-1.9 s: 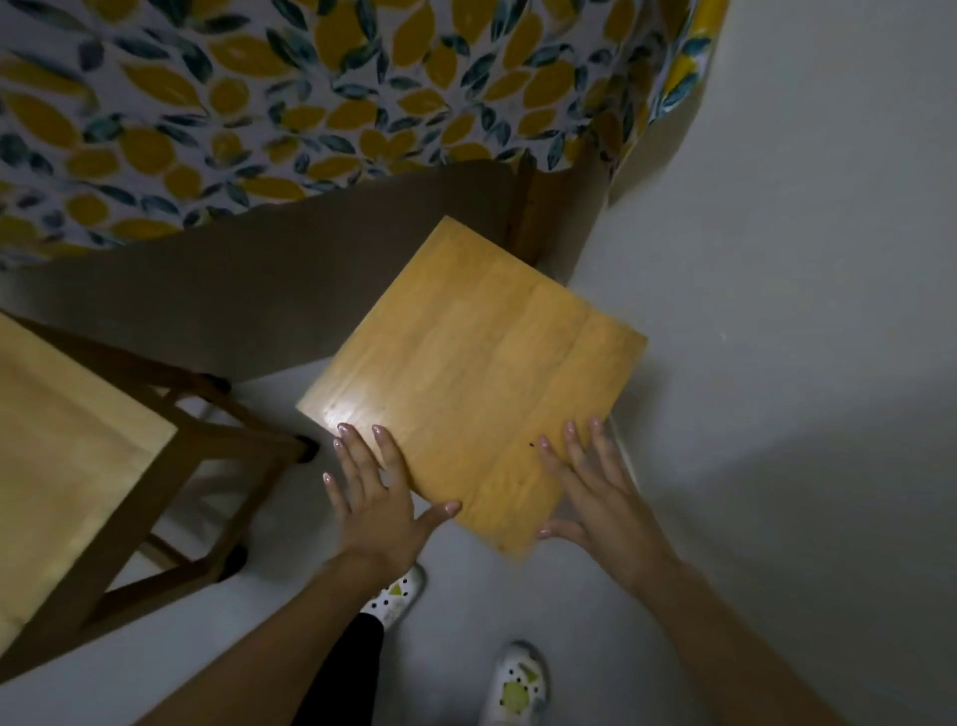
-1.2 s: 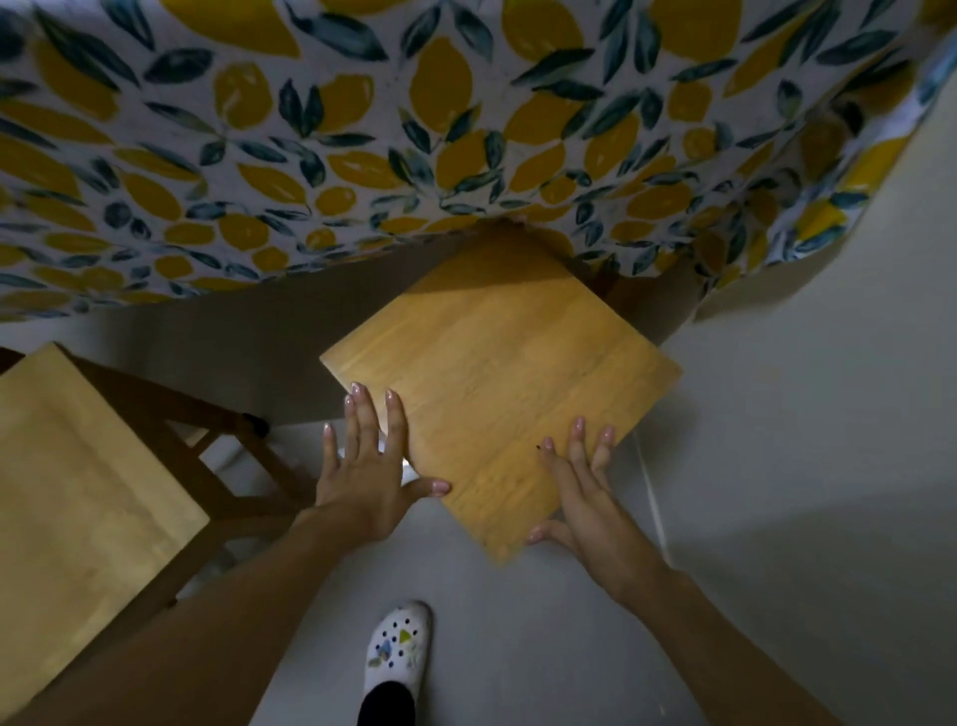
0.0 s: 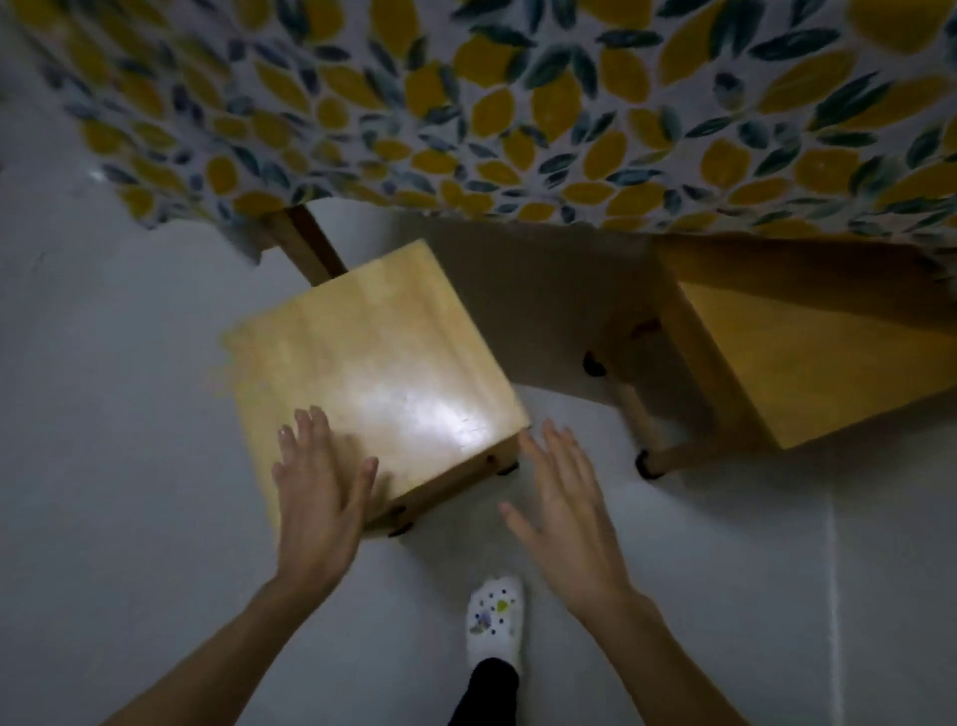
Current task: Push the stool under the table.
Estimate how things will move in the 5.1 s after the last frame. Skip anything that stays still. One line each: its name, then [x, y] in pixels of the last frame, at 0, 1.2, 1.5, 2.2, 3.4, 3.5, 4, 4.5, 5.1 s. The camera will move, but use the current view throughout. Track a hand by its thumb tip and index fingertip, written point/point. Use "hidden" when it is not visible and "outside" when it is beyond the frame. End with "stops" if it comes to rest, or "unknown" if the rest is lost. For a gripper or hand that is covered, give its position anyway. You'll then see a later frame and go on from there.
square pale wooden stool: [374, 382] [367, 259] [376, 246] outside hidden hidden hidden hidden hidden
left hand: [374, 455]/[315, 403] [313, 336]/[294, 282] [318, 321]/[308, 270] outside outside outside outside outside outside
right hand: [500, 499]/[523, 425] [341, 358]/[403, 301] [349, 322]/[422, 321] outside outside outside outside outside outside

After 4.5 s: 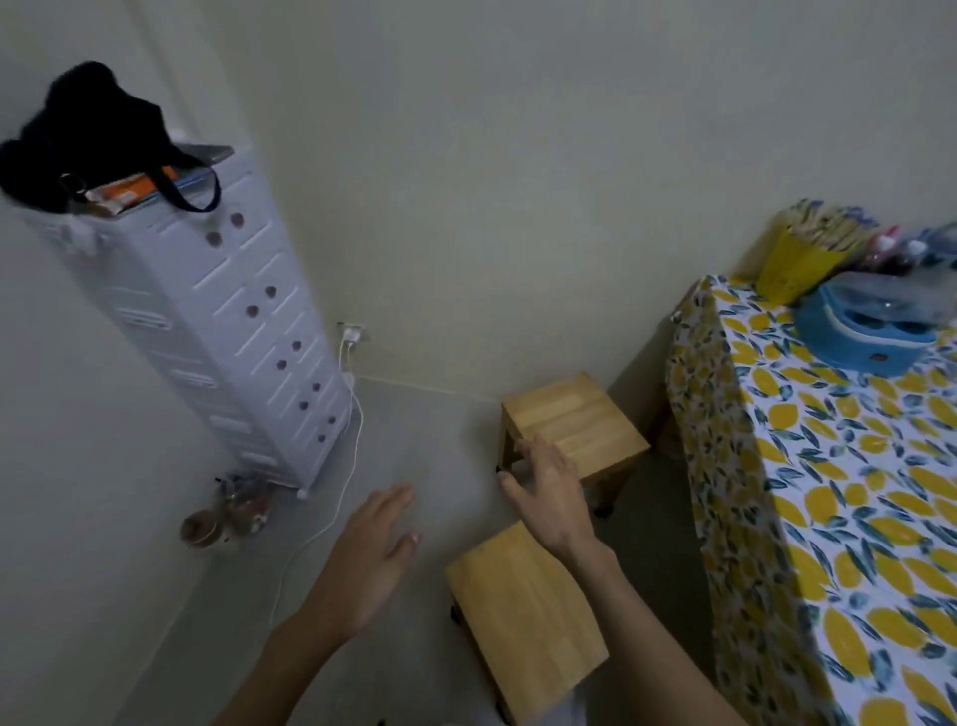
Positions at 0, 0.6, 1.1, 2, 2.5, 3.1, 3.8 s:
square striped wooden stool: [576, 427] [576, 427] [576, 427] [640, 416] [647, 411] stops
square glossy wooden stool: [526, 617] [526, 617] [526, 617] [526, 617] [526, 617] [535, 598] [624, 625]
left hand: [416, 524]/[410, 477] [438, 366]/[453, 344] [519, 390]/[531, 372] [603, 408]/[614, 397] [600, 410]/[611, 395] [503, 573]/[530, 547] [592, 604]/[623, 568]
right hand: [501, 472]/[521, 443] [509, 386]/[539, 380] [545, 417]/[573, 421] [603, 417]/[643, 417] [596, 434]/[630, 447] [489, 588]/[526, 620] [579, 616]/[626, 652]

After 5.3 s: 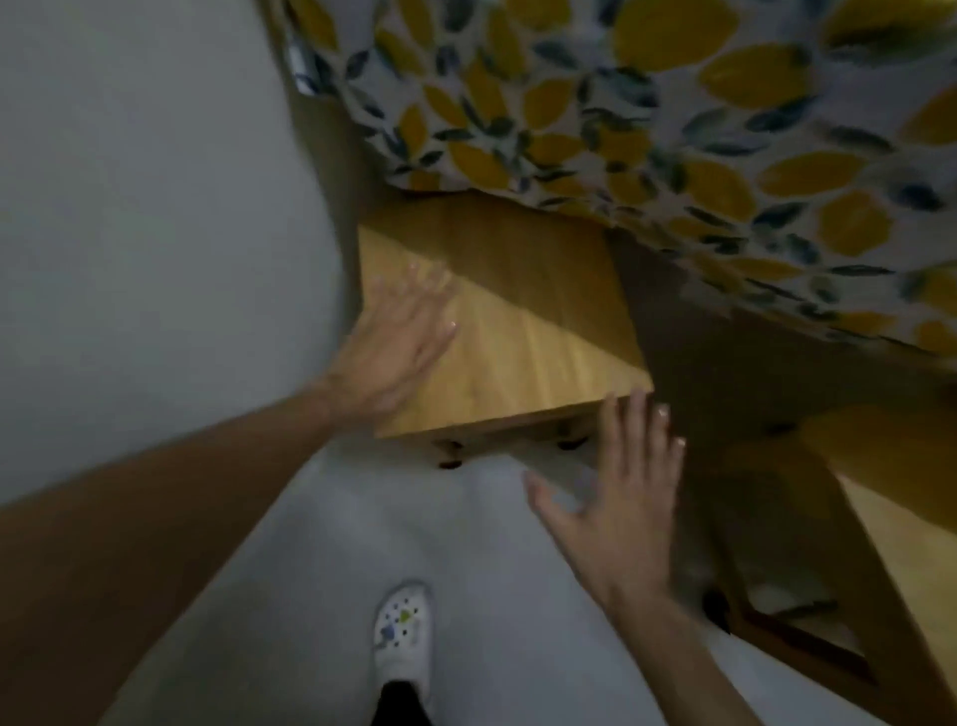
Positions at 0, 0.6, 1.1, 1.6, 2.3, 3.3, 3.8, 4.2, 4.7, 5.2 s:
square striped wooden stool: [493, 307] [519, 318] [509, 384] [524, 317] [518, 302] [514, 332] stops
square glossy wooden stool: [890, 546] [890, 546] [890, 546] [890, 546] [890, 546] outside outside outside outside outside
left hand: [456, 324]/[456, 281] [388, 305]/[385, 257] [403, 472]/[381, 422] [461, 358]/[444, 279] [468, 326]/[453, 256] [878, 591]/[924, 515] [882, 590]/[914, 514] outside outside outside
right hand: [532, 470]/[613, 395] [360, 414]/[427, 335] [476, 566]/[465, 440] [472, 399]/[515, 308] [472, 367]/[522, 288] [905, 680]/outside [917, 680]/outside outside outside outside

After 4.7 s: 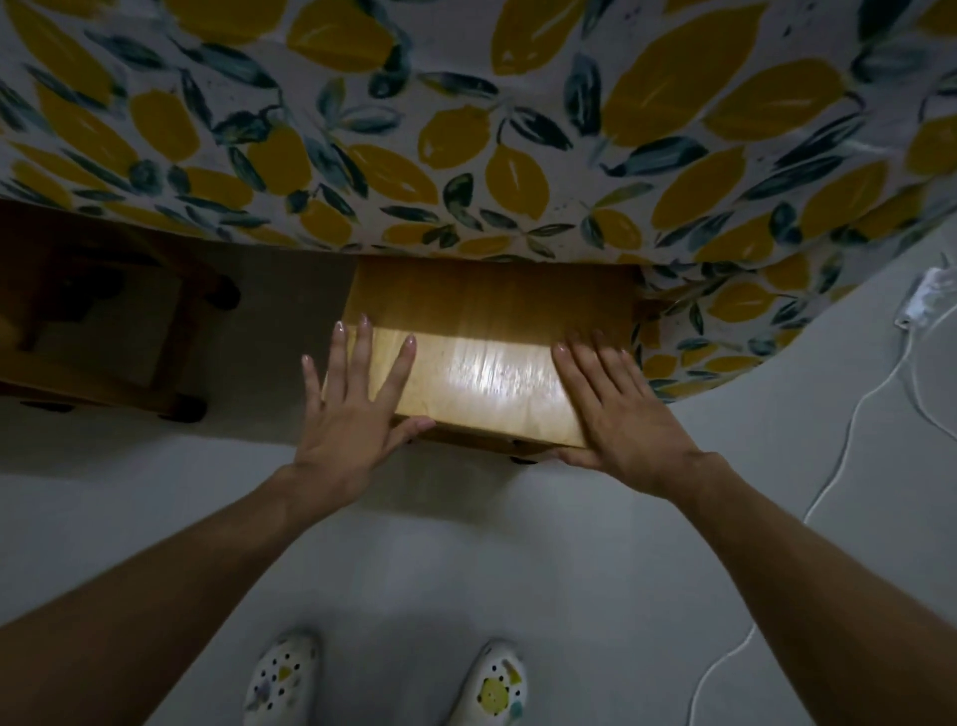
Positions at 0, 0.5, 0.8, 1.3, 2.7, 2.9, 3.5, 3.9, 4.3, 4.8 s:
square glossy wooden stool: [486, 341] [496, 338] [497, 339] [536, 242] hidden hidden hidden hidden hidden hidden
left hand: [431, 412]/[407, 336] [442, 411]/[411, 339] [446, 412]/[411, 338] [434, 262]/[388, 165] outside outside outside outside outside outside
right hand: [544, 449]/[565, 350] [559, 445]/[571, 338] [550, 448]/[571, 335] [627, 220]/[648, 191] unknown

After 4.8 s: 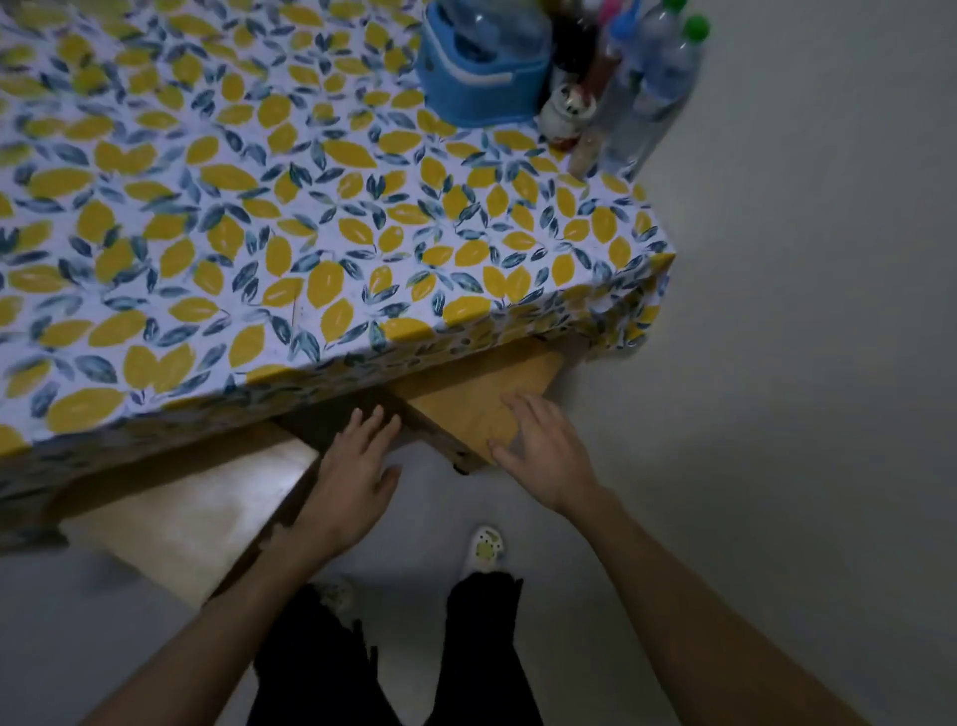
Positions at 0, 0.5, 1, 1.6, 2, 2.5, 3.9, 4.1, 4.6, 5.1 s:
square golden wooden stool: [471, 394] [471, 394] [477, 386] [491, 410] [511, 423] [505, 376] [400, 423] stops
square pale wooden stool: [187, 509] [187, 509] [187, 509] [187, 509] [187, 509] [187, 509] [201, 492] [200, 495] [197, 523] [197, 524]
left hand: [401, 464]/[395, 412] [436, 436]/[428, 400] [438, 427]/[439, 399] [487, 483]/[473, 455] [510, 484]/[487, 455] [508, 429]/[487, 399] [122, 545]/[96, 516] [127, 544]/[106, 515] [175, 615]/[147, 592] [204, 589]/[162, 570]
right hand: [491, 439]/[506, 397] [474, 446]/[489, 405] [456, 444]/[482, 408] [515, 483]/[516, 435] [536, 483]/[538, 433] [535, 425]/[532, 377] [146, 605]/[175, 528] [172, 597]/[177, 530] [260, 603]/[214, 556] [251, 585]/[238, 535]

